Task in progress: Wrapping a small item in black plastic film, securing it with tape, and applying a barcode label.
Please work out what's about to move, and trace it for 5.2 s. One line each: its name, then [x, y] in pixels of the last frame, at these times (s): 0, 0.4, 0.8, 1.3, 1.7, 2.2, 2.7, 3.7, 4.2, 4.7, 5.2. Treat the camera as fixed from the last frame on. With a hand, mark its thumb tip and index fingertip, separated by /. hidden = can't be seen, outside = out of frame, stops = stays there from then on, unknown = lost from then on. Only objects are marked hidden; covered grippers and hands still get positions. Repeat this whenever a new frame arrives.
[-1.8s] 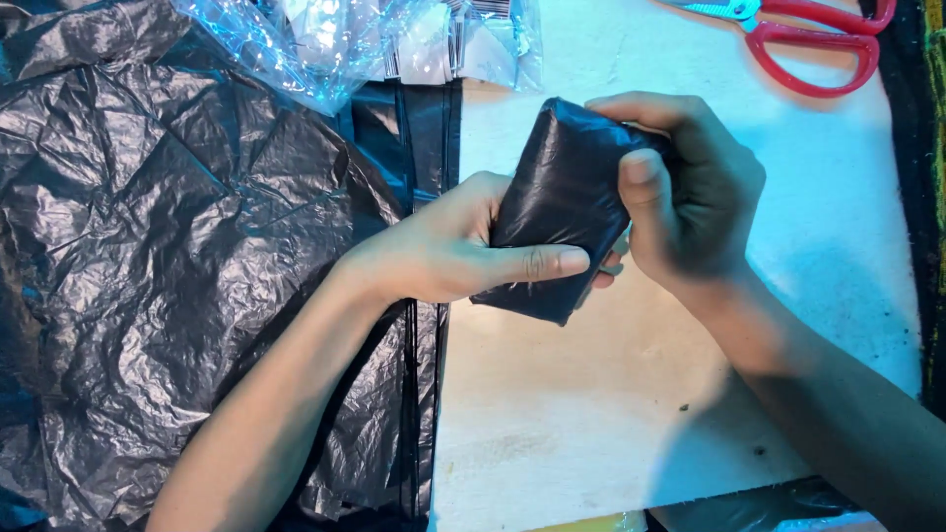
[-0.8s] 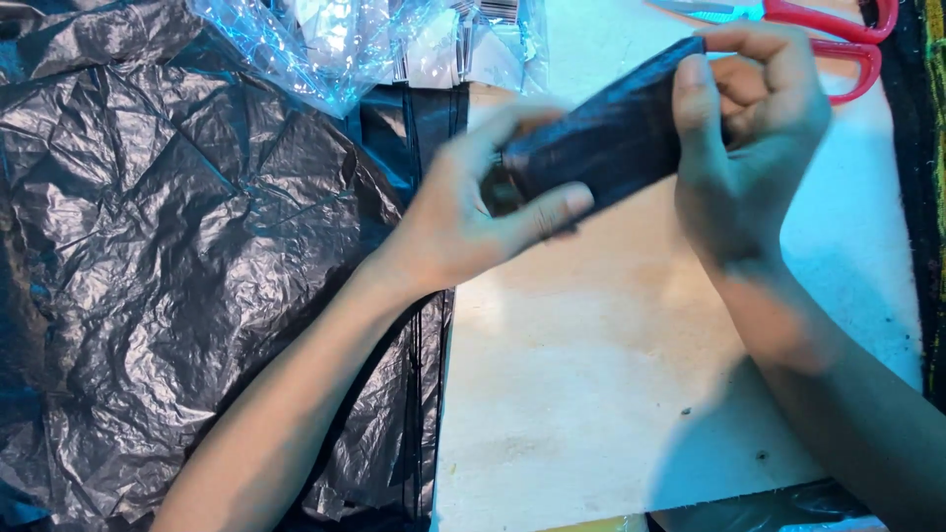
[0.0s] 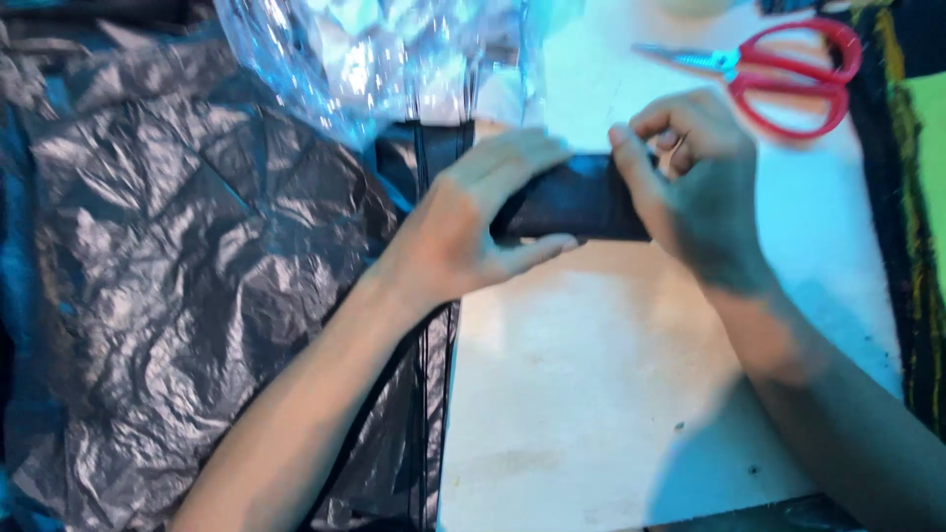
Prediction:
small package wrapped in black plastic: [584, 198] [588, 210] [590, 210] [593, 216] [564, 227] [598, 208] [584, 202] [576, 207] stops
left hand: [575, 247]/[570, 147] [575, 255]/[577, 159] [576, 254]/[581, 161] [599, 299]/[590, 160] [566, 278]/[574, 155] [596, 262]/[589, 138] [590, 244]/[566, 228] [569, 253]/[526, 263] [576, 267]/[523, 274] [559, 239]/[495, 258] [553, 238]/[506, 256]
right hand: [617, 131]/[635, 142] [616, 138]/[626, 153] [618, 139]/[623, 160] [575, 239]/[575, 134] [509, 260]/[571, 139] [619, 219]/[633, 98] [587, 226]/[567, 199] [571, 210]/[562, 215] [564, 209]/[560, 211] [456, 44]/[470, 50] outside

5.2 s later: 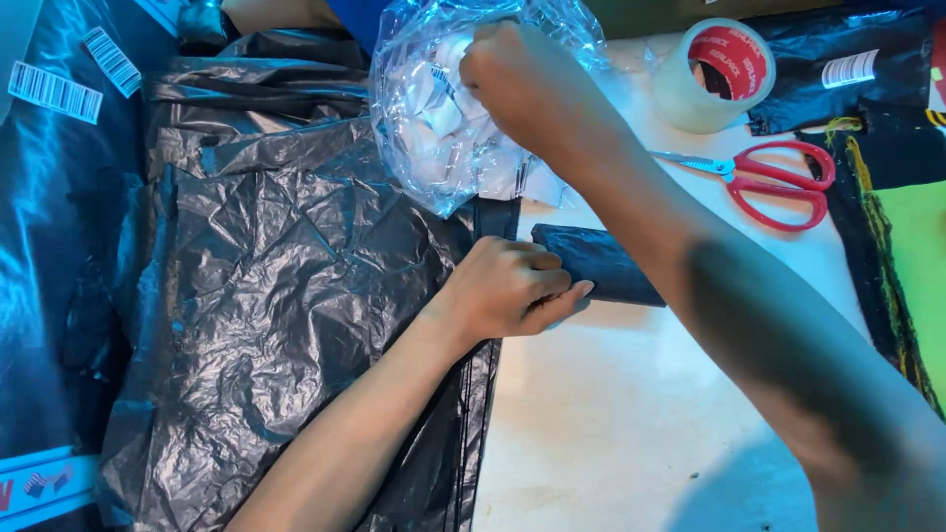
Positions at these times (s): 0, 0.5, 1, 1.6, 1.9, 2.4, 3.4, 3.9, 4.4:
small package wrapped in black plastic: [600, 266] [598, 273] [598, 273] [597, 271] [599, 274] [609, 269] [608, 269] [618, 273] [614, 286]
white barcode label: hidden hidden hidden hidden hidden outside outside outside [645, 6]
left hand: [584, 288]/[543, 303] [566, 239]/[559, 220] [581, 244]/[578, 210] [567, 266]/[573, 265] [569, 269]/[576, 263] [577, 271]/[584, 263] [577, 272]/[583, 268] [586, 276]/[591, 273] [588, 271]/[594, 272]
right hand: [481, 82]/[481, 101] [592, 196]/[596, 187] [586, 228]/[577, 228] [480, 103]/[466, 91] [511, 93]/[521, 90] [602, 57]/[613, 50] [583, 18]/outside [585, 3]/outside [633, 31]/[657, 18]

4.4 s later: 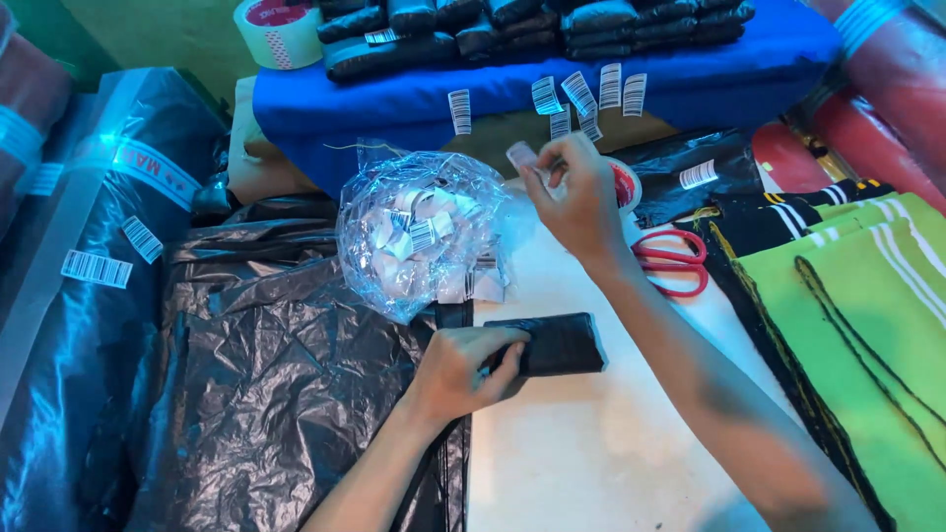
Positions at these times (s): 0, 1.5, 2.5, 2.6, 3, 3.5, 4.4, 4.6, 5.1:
white barcode label: [523, 158] [533, 328] [562, 337] [554, 342] [567, 313] [560, 314] [557, 334] stops
left hand: [523, 338]/[529, 338] [508, 324]/[506, 311] [540, 354]/[534, 333] [544, 351]/[540, 335] [537, 339]/[536, 332] [539, 358]/[533, 311] [542, 369]/[530, 311] [540, 368]/[533, 313] [543, 368]/[532, 347]
right hand: [525, 169]/[539, 160] [558, 325]/[560, 358] [564, 337]/[577, 337] [561, 339]/[571, 338] [585, 314]/[607, 287] [570, 311]/[568, 298] [560, 335]/[545, 324] [554, 337]/[542, 322] [547, 338]/[537, 320]

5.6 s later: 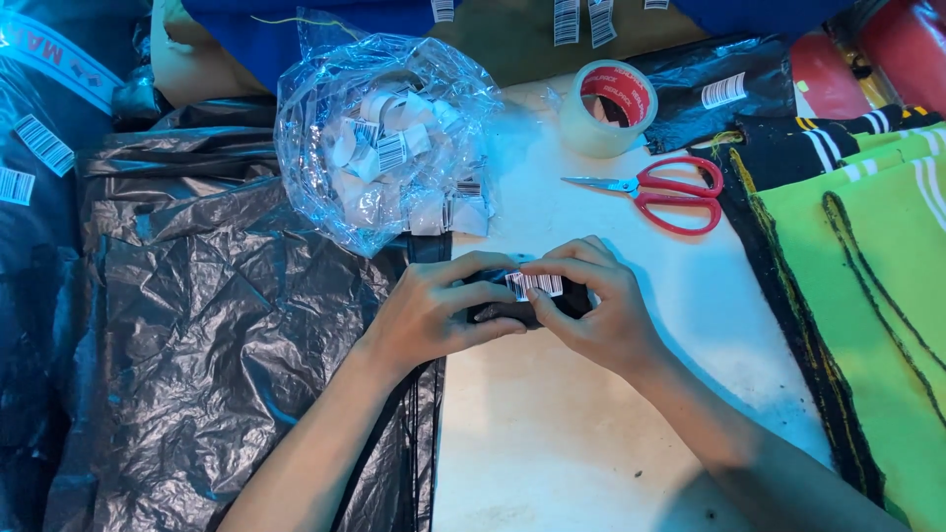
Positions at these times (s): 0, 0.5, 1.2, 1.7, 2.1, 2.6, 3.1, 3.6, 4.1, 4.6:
left hand: [527, 320]/[515, 302] [522, 322]/[515, 289] [525, 320]/[511, 308] [526, 324]/[508, 309] [524, 326]/[510, 306] [527, 326]/[516, 297] [522, 324]/[518, 288] [508, 321]/[493, 240] [521, 317]/[524, 254] [506, 280]/[520, 255]
right hand: [533, 286]/[523, 268] [531, 291]/[521, 268] [528, 292]/[518, 271] [538, 280]/[528, 257] [553, 270]/[548, 246] [562, 269]/[551, 251] [532, 284]/[538, 257] [537, 285]/[540, 249] [539, 284]/[540, 257] [532, 296]/[534, 255]

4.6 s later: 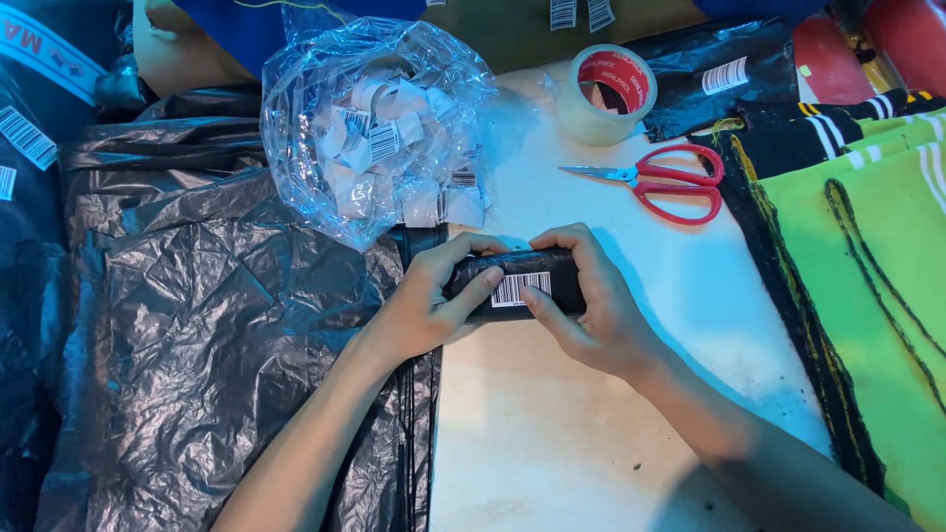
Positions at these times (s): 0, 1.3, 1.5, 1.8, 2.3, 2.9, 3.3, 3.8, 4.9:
left hand: [501, 274]/[516, 248] [502, 311]/[522, 249] [499, 282]/[521, 249] [492, 288]/[517, 248] [512, 301]/[524, 251] [481, 284]/[514, 255] [469, 286]/[507, 264] [496, 287]/[510, 247] [486, 256]/[513, 253]
right hand: [529, 290]/[530, 248] [550, 273]/[531, 250] [546, 285]/[531, 250] [541, 296]/[528, 249] [529, 284]/[534, 248] [524, 289]/[527, 250] [514, 300]/[517, 259] [522, 292]/[522, 250] [542, 279]/[522, 256]

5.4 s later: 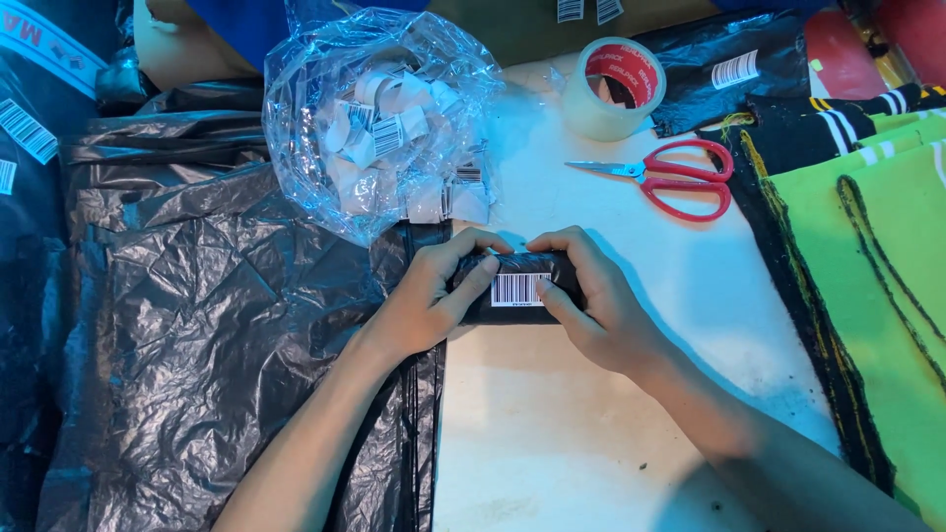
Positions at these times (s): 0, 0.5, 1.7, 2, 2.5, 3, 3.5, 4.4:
left hand: [493, 260]/[517, 249] [498, 266]/[520, 249] [502, 282]/[521, 249] [488, 275]/[518, 252] [498, 315]/[521, 258] [493, 269]/[522, 253] [496, 317]/[519, 254] [495, 278]/[521, 254]
right hand: [545, 281]/[526, 253] [552, 281]/[526, 252] [555, 296]/[523, 255] [554, 305]/[520, 253] [552, 284]/[525, 255] [546, 297]/[521, 255] [546, 284]/[524, 254] [548, 305]/[521, 255]

